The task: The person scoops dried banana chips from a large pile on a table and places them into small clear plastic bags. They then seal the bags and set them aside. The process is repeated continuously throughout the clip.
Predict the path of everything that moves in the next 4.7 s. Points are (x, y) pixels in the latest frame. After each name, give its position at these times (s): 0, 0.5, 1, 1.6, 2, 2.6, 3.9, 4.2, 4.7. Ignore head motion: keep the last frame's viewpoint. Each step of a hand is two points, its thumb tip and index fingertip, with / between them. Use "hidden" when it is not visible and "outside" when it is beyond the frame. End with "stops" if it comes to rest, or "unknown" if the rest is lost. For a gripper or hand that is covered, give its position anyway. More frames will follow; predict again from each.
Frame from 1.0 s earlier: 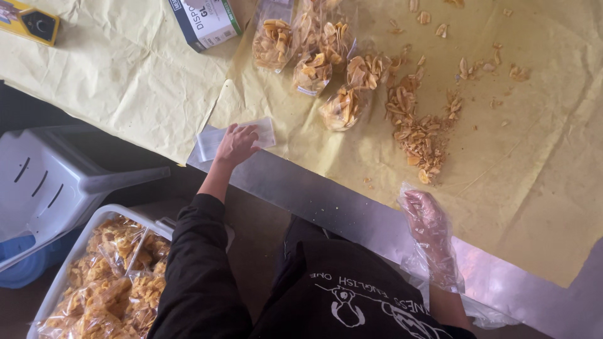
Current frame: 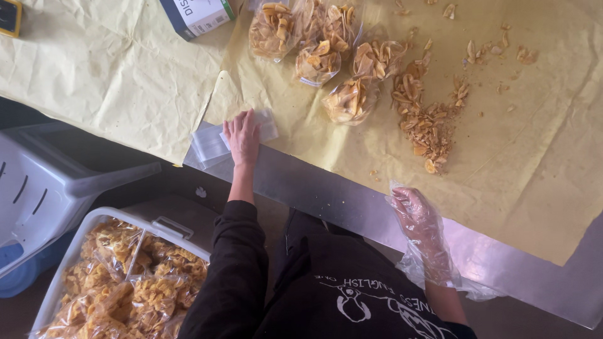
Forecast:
left hand: (259, 128)/(251, 110) (261, 121)/(258, 110) (261, 149)/(256, 133) (260, 147)/(258, 143) (256, 127)/(252, 115) (257, 130)/(252, 124) (268, 153)/(261, 147) (267, 150)/(263, 148) (250, 127)/(250, 114)
right hand: (391, 201)/(396, 193) (386, 201)/(392, 191) (385, 201)/(391, 192) (383, 202)/(389, 191) (382, 204)/(387, 194) (376, 204)/(382, 192) (376, 208)/(380, 194) stops

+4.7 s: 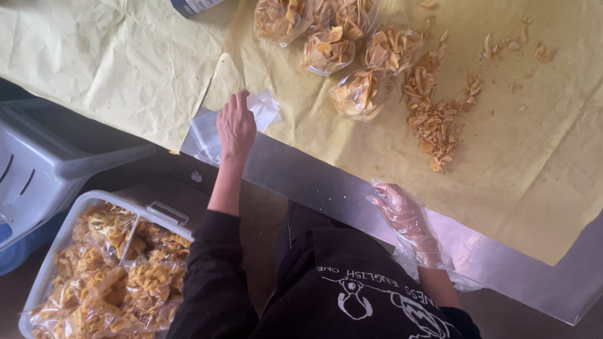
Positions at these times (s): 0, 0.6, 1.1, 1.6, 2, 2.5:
small empty clear plastic bag: (240, 119) (237, 117) (235, 116) (233, 118) (236, 119) (362, 154)
left hand: (246, 110)/(246, 96) (254, 107)/(244, 93) (251, 106)/(243, 96) (247, 107)/(242, 98) (262, 110)/(254, 112) (358, 152)/(356, 146)
right hand: (372, 200)/(378, 187) (371, 201)/(377, 188) (371, 200)/(376, 185) (370, 200)/(375, 187) (364, 199)/(370, 184) (369, 149)/(369, 143)

